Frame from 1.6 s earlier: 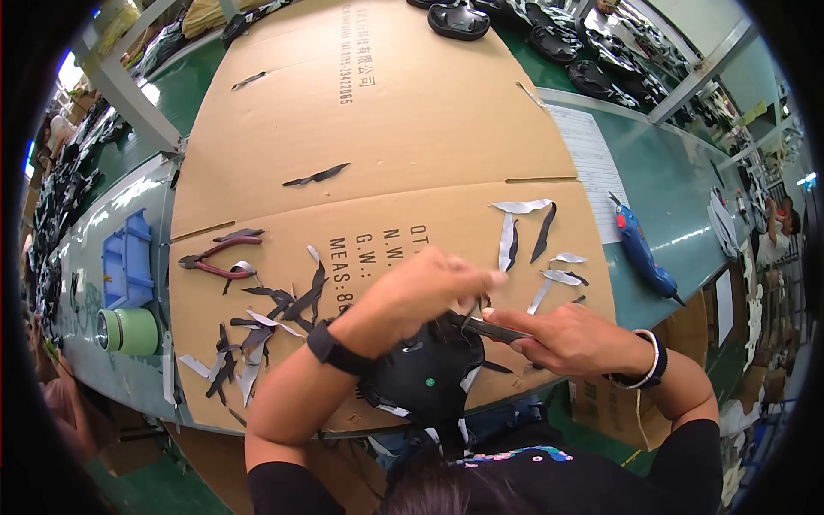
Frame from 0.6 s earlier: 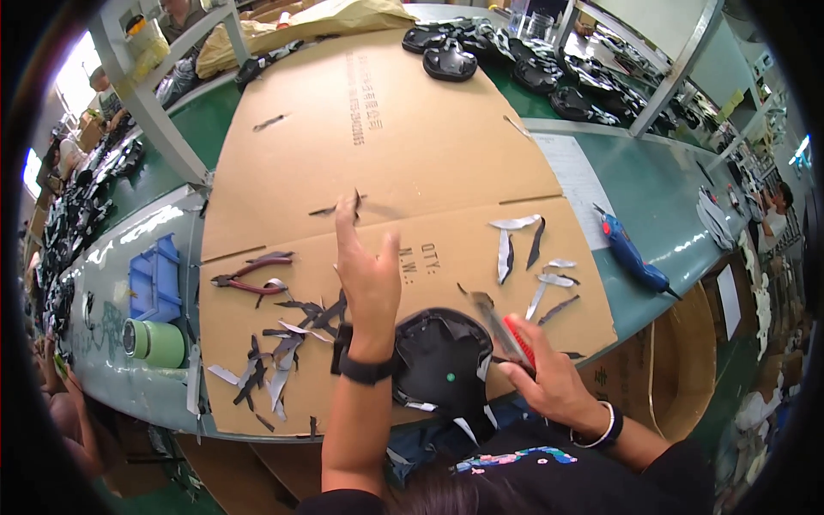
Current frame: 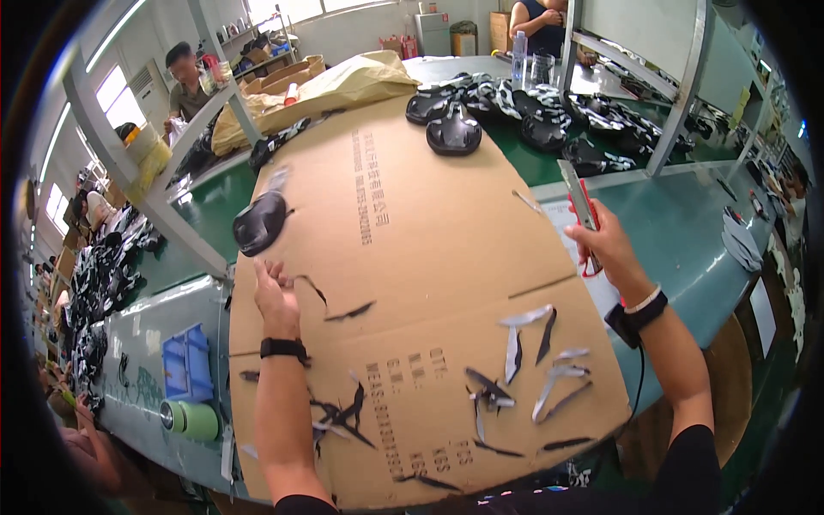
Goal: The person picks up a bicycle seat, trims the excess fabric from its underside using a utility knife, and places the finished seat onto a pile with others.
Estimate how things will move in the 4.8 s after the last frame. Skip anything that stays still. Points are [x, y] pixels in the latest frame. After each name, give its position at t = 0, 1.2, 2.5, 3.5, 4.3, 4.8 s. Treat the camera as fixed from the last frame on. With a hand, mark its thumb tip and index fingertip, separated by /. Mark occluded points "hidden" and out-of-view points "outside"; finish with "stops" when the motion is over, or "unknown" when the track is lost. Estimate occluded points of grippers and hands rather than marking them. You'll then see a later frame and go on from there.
red utility knife: [582, 209] [521, 396] [486, 416] [516, 432] [503, 432] [506, 484]
black bicycle seat: [261, 221] [240, 227] stops
black bicycle seat: [453, 133] [437, 437] [423, 452] [439, 452] [409, 437] [436, 476]
left hand: [267, 257]/[279, 254] [418, 432]/[394, 413] [492, 455]/[470, 423] [478, 430]/[477, 425] [415, 432]/[414, 406] [424, 474]/[409, 470]
right hand: [567, 230]/[569, 212] [526, 422]/[513, 387] [506, 438]/[512, 395] [534, 449]/[515, 418] [514, 452]/[494, 419] [511, 502]/[505, 467]

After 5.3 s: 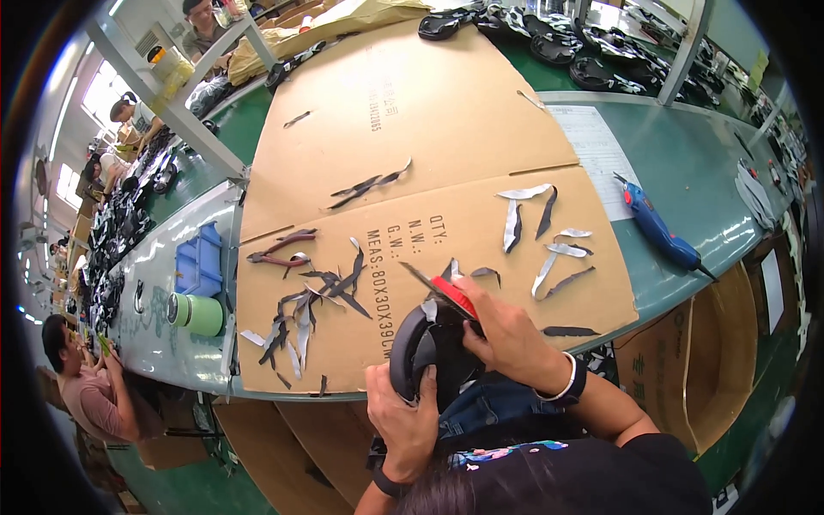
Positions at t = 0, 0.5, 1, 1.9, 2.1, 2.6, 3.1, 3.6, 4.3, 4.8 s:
red utility knife: [447, 292] [592, 215] [615, 91] [509, 259] [526, 290] [521, 301] [526, 351] [468, 286] [528, 285] [526, 339]
black bicycle seat: [435, 354] [391, 196] [255, 106] stops
black bicycle seat: [599, 75] [599, 75] [599, 75] [435, 324] [428, 348] [439, 347] [444, 349] [423, 346] [427, 355] [437, 357]
left hand: [432, 366]/[404, 366] [355, 178]/[371, 183] [318, 142]/[318, 143] [430, 274]/[415, 256] [424, 327]/[393, 305] [483, 349]/[462, 291] [482, 344]/[465, 291] [487, 341]/[463, 297] [482, 301]/[482, 296] [485, 302]/[483, 292]
right hand: [473, 318]/[466, 269] [603, 239]/[586, 209] [605, 88]/[608, 87] [516, 286]/[497, 254] [528, 315]/[519, 277] [541, 317]/[502, 301] [536, 376]/[527, 334] [481, 314]/[477, 268] [524, 312]/[521, 268] [533, 367]/[527, 320]

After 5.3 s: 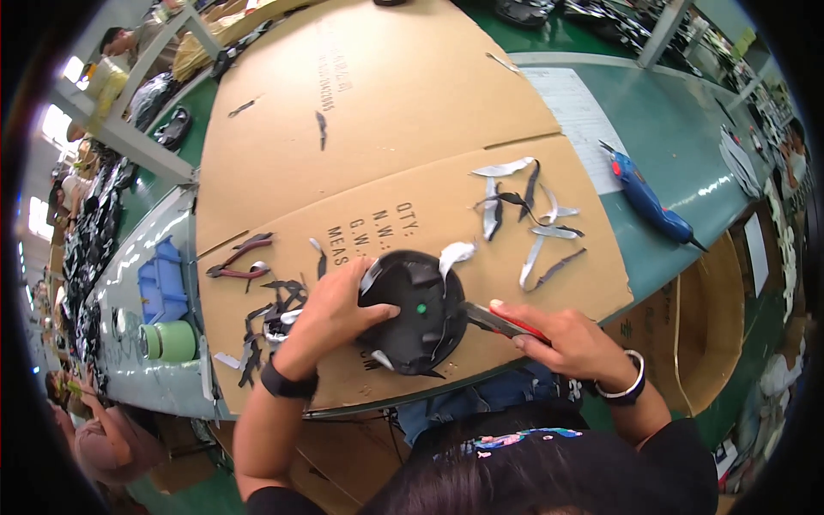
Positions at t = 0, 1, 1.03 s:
red utility knife: [505, 323] [484, 389] [486, 393]
black bicycle seat: [402, 314] [403, 383] [405, 385]
left hand: [390, 310]/[379, 269] [395, 388]/[366, 376] [395, 391]/[367, 380]
right hand: [521, 341]/[497, 303] [493, 412]/[486, 368] [495, 416]/[488, 373]

